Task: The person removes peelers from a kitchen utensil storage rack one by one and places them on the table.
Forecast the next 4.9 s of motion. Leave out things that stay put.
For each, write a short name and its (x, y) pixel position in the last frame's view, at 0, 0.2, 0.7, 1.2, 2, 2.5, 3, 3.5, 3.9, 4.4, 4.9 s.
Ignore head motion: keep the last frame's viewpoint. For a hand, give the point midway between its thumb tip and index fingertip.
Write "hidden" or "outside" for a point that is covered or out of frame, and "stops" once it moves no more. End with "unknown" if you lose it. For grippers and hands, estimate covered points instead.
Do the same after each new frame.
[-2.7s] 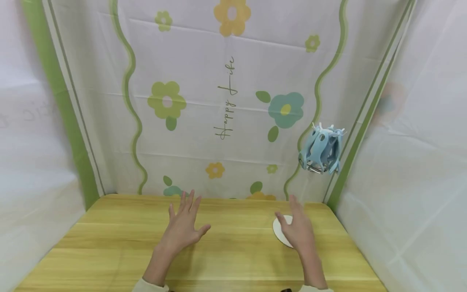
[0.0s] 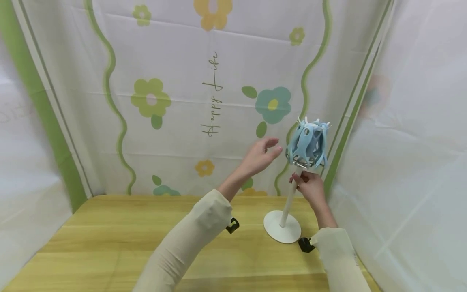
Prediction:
light blue peeler: (293, 144) (293, 144) (295, 142) (293, 140) (289, 138) (279, 141) (277, 148) (272, 158) (271, 169) (265, 182) (259, 198)
left hand: (281, 143) (288, 139) (296, 139) (296, 140) (289, 142) (279, 147) (278, 154) (274, 165) (272, 175) (267, 187) (261, 201)

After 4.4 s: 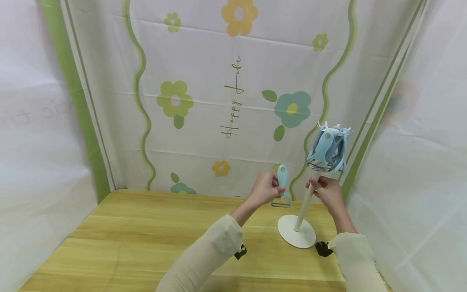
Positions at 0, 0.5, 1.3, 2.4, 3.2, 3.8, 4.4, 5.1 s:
light blue peeler: (282, 185) (276, 201) (271, 223) (267, 242) (267, 245) stops
left hand: (285, 190) (278, 203) (272, 226) (266, 246) (265, 244) (263, 244) (266, 233) (290, 204)

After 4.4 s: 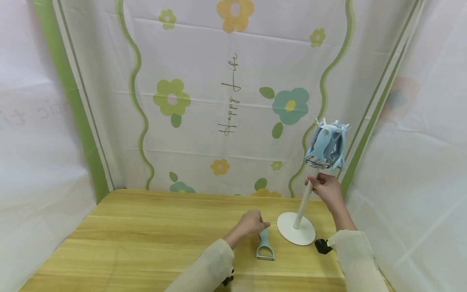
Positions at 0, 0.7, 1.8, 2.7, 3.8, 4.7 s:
light blue peeler: (320, 147) (320, 147) (320, 147) (323, 147) (310, 154) (302, 169)
left hand: (265, 231) (289, 201) (316, 151) (326, 148) (314, 158) (306, 174)

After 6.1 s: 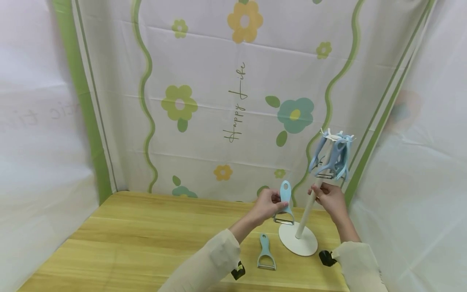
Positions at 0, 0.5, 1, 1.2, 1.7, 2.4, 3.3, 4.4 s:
light blue peeler: (285, 202) (275, 210) (263, 219) (260, 223) (253, 232) (248, 241) (250, 250) (251, 250)
left hand: (289, 205) (279, 213) (267, 223) (264, 226) (256, 234) (249, 246) (246, 254) (253, 239)

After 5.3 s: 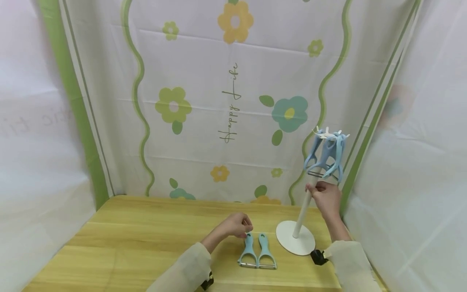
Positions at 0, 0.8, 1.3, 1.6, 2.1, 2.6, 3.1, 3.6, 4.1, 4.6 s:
periwinkle blue peeler: (323, 157) (323, 157) (323, 157) (323, 157) (323, 157) (319, 156) (318, 157) (315, 155) (299, 159) (289, 169)
left hand: (252, 232) (263, 226) (286, 197) (297, 180) (308, 162) (320, 153) (321, 157) (319, 155) (304, 160) (294, 170)

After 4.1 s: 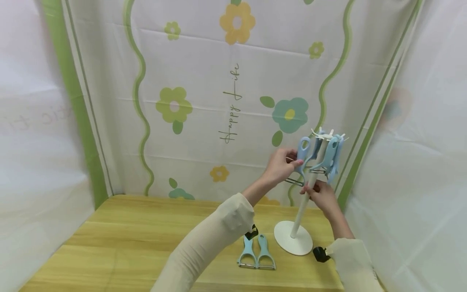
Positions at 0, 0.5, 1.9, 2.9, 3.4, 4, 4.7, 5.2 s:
periwinkle blue peeler: (301, 160) (290, 169) (266, 184) (251, 202) (243, 213) (237, 223) (230, 241) (228, 247)
left hand: (304, 161) (294, 170) (269, 186) (253, 203) (246, 215) (239, 225) (231, 240) (228, 249)

